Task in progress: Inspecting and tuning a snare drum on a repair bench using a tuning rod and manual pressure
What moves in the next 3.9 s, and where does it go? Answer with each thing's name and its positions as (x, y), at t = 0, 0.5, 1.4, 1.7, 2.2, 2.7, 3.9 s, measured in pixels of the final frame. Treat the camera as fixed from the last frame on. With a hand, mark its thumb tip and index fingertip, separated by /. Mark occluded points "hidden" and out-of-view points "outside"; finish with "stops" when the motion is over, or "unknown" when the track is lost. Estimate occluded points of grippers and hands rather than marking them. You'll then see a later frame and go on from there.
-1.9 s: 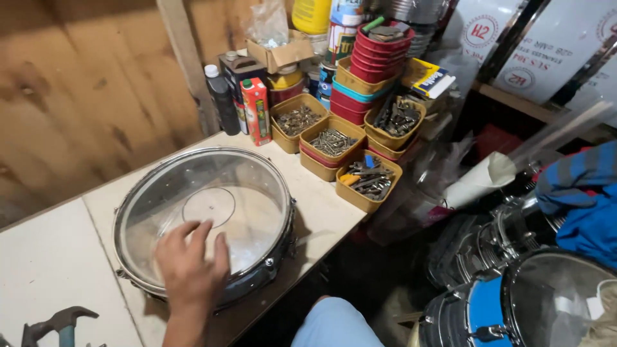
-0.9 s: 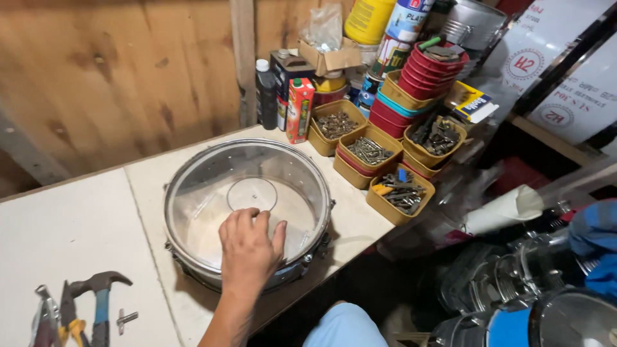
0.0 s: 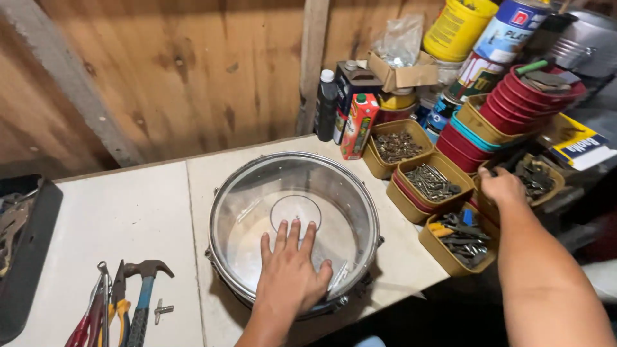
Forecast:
chrome snare drum with clear heads: (294, 232) (294, 232) (294, 232) (294, 232) (294, 232) (294, 232) (331, 254)
black drumstick with wooden tip: hidden hidden outside outside (123, 328) (210, 267) (231, 214)
left hand: (328, 261)/(311, 223) (334, 258)/(311, 217) outside outside outside (171, 341)/(176, 314) (167, 285)/(164, 261)
right hand: (481, 168)/(495, 168) (549, 183)/(571, 181) outside outside outside (320, 296)/(306, 324) (385, 298)/(380, 333)

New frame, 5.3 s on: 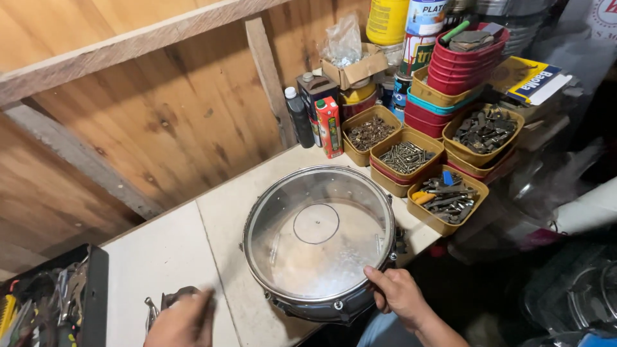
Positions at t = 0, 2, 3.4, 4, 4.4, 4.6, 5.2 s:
chrome snare drum with clear heads: (319, 241) (312, 242) (316, 241) (306, 246) stops
black drumstick with wooden tip: hidden (154, 339) (228, 274) (153, 169) (165, 219) (207, 218) (53, 248)
left hand: (207, 309)/(204, 296) outside/(114, 341) (207, 327)/(199, 311) (191, 264)/(188, 246) (186, 261)/(187, 266) (170, 271)/(175, 260) (138, 244)/(161, 250)
right hand: (365, 269)/(377, 301) (342, 257)/(335, 251) (374, 283)/(371, 306) (351, 273)/(351, 292) (355, 271)/(351, 287) stops

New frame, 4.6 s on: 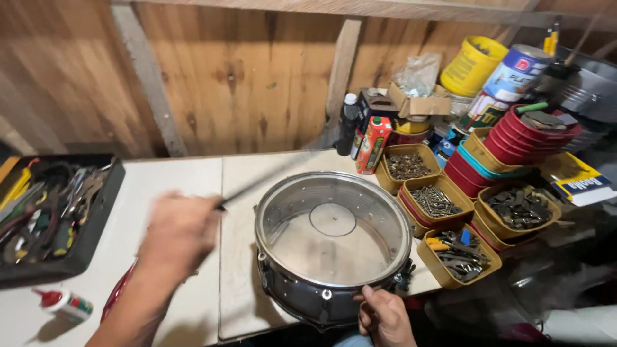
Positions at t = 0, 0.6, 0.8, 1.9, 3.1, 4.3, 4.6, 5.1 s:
chrome snare drum with clear heads: (334, 243) (331, 241) (332, 241) (323, 190) (262, 209) (298, 249) stops
black drumstick with wooden tip: (262, 178) (131, 145) (250, 158) (152, 271) (138, 281) (217, 301) (219, 306) (171, 251)
left hand: (213, 210)/(220, 203) (198, 174)/(212, 189) (207, 214)/(209, 218) (150, 318)/(156, 316) (145, 333)/(150, 327) (244, 314)/(234, 308) (241, 316)/(235, 309) (165, 314)/(157, 291)
right hand: (365, 285)/(354, 298) (363, 284)/(353, 296) (364, 285)/(354, 299) (369, 169)/(380, 174) (292, 226)/(317, 216) (342, 334)/(359, 324) (341, 307)/(338, 317) (333, 304)/(343, 320)

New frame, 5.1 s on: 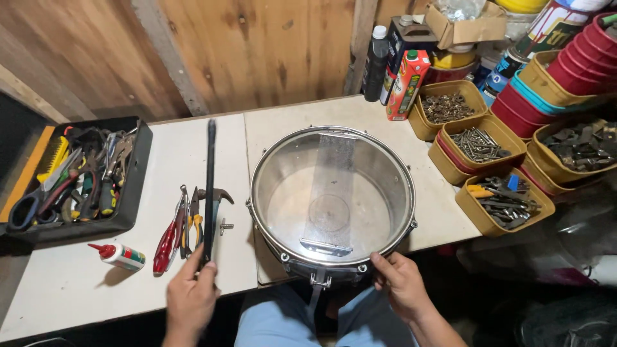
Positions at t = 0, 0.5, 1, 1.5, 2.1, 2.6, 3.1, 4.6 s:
black drumstick with wooden tip: (209, 207) (243, 191) (182, 134) (219, 112) (283, 196) (275, 175) (239, 135) (220, 203)
left hand: (212, 265)/(202, 244) (194, 242)/(193, 216) (165, 200)/(155, 177) (189, 190)/(184, 166) (253, 206)/(264, 194) (255, 197)/(260, 177) (222, 201)/(218, 184) (183, 238)/(191, 217)
right hand: (373, 255)/(383, 270) (376, 250)/(387, 267) (375, 243)/(370, 255) (370, 247)/(369, 260) (368, 249)/(365, 261) (366, 251)/(367, 264) (374, 250)/(386, 268) (380, 247)/(383, 263)

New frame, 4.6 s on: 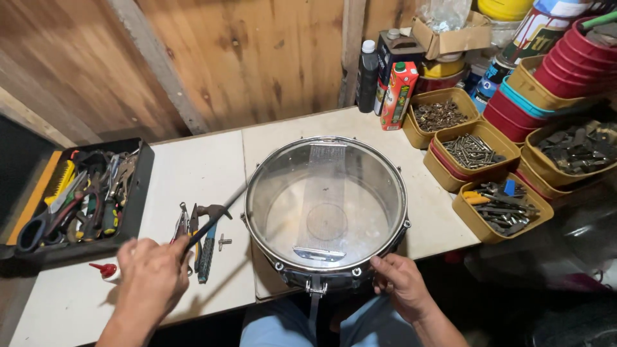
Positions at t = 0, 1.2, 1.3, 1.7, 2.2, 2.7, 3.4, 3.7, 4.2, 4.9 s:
chrome snare drum with clear heads: (326, 211) (327, 210) (325, 212) (326, 215) (343, 189) (362, 153) (318, 185) (340, 197) (364, 184) (350, 203)
black drumstick with wooden tip: (214, 220) (231, 231) (227, 225) (195, 232) (207, 226) (206, 250) (180, 235) (200, 202) (344, 127) (289, 238)
left hand: (178, 255)/(186, 234) (199, 272)/(198, 266) (192, 260)/(192, 246) (189, 255)/(179, 247) (183, 281)/(175, 268) (180, 302)/(174, 288) (205, 282)/(203, 278) (256, 266)/(237, 246) (323, 195)/(303, 152) (297, 257)/(279, 224)
right hand: (373, 259)/(377, 274) (374, 261)/(377, 277) (374, 261)/(379, 278) (376, 258)/(384, 277) (402, 193)/(408, 210) (402, 122)/(416, 127) (358, 249)/(388, 244) (386, 268)/(417, 273) (415, 251)/(436, 240) (468, 249)/(451, 250)

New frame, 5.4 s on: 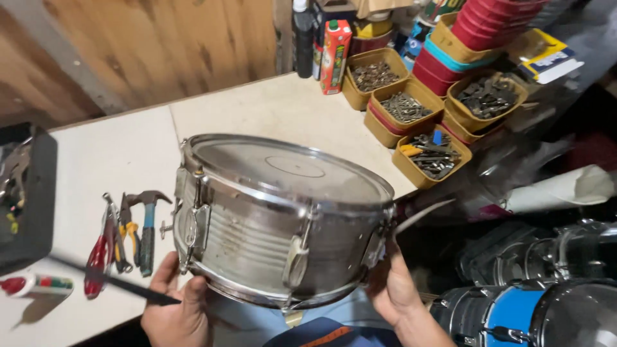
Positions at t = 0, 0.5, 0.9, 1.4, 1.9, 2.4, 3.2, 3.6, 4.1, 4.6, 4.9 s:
chrome snare drum with clear heads: (284, 222) (287, 220) (289, 221) (289, 222) (292, 226) (293, 227) (309, 206) (314, 203) (310, 203) stops
black drumstick with wooden tip: (125, 286) (192, 266) (196, 268) (204, 268) (201, 271) (172, 266) (175, 247) (136, 279) (146, 269) (159, 258) (201, 259)
left hand: (197, 278)/(172, 255) (222, 291)/(232, 293) (227, 297)/(239, 307) (234, 300)/(233, 323) (232, 314)/(235, 310) (200, 303)/(188, 297) (143, 300)/(138, 277) (109, 337)/(114, 306) (149, 296)/(144, 284) (153, 304)/(142, 282) (184, 298)/(178, 278)
right hand: (389, 237)/(365, 232) (385, 241)/(348, 240) (383, 240)/(349, 243) (385, 223)/(351, 226) (379, 231)/(352, 228) (376, 234)/(362, 230) (397, 212)/(394, 209) (402, 206)/(395, 205) stops

